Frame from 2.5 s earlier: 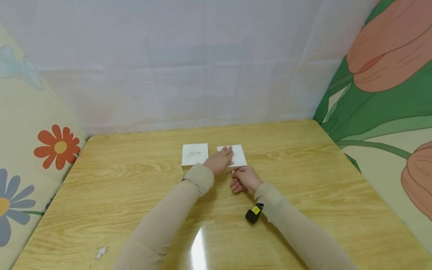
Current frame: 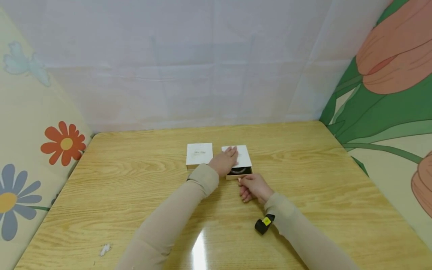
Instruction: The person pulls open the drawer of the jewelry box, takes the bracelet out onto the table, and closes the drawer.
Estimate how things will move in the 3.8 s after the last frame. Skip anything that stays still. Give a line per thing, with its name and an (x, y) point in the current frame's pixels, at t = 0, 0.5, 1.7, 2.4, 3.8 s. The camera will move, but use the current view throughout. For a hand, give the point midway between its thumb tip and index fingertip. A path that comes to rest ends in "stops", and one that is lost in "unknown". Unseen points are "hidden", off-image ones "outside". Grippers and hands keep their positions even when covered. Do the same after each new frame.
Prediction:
right hand: (240, 184) (240, 185) (241, 189) (242, 191) (242, 193)

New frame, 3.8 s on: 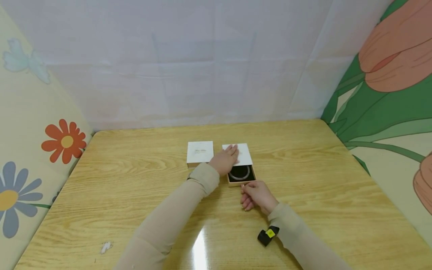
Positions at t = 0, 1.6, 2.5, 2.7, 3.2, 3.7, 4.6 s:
right hand: (243, 192) (244, 196) (244, 198) (244, 198) (247, 196) (249, 179) (238, 184)

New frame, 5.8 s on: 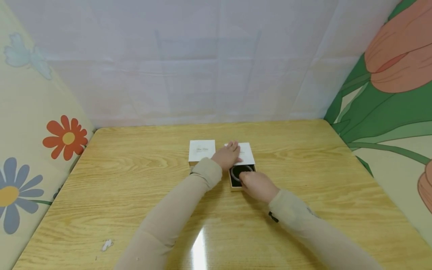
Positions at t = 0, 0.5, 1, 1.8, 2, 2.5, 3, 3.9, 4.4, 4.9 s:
pale purple bangle bracelet: (242, 173) (245, 174) (249, 176) (261, 173) (263, 172) (267, 170) (271, 166) stops
right hand: (245, 185) (249, 188) (254, 181) (271, 168) (274, 167) (280, 165) (283, 163) (278, 162) stops

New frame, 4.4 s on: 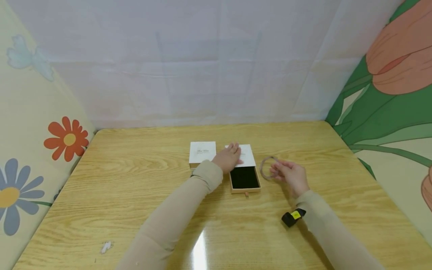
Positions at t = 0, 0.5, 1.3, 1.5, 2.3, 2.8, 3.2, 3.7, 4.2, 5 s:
right hand: (279, 163) (279, 166) (280, 172) (279, 172) (281, 173) (277, 182) (269, 188) (257, 196) (249, 202) (247, 201)

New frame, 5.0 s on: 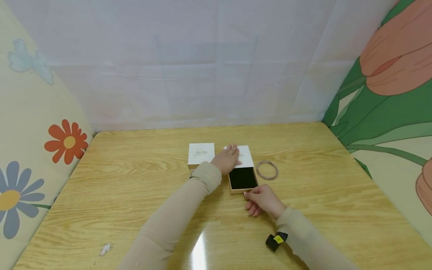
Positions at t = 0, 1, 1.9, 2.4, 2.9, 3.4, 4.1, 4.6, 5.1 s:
right hand: (246, 201) (245, 196) (244, 192) (244, 190) (244, 189) (243, 189) (243, 187) stops

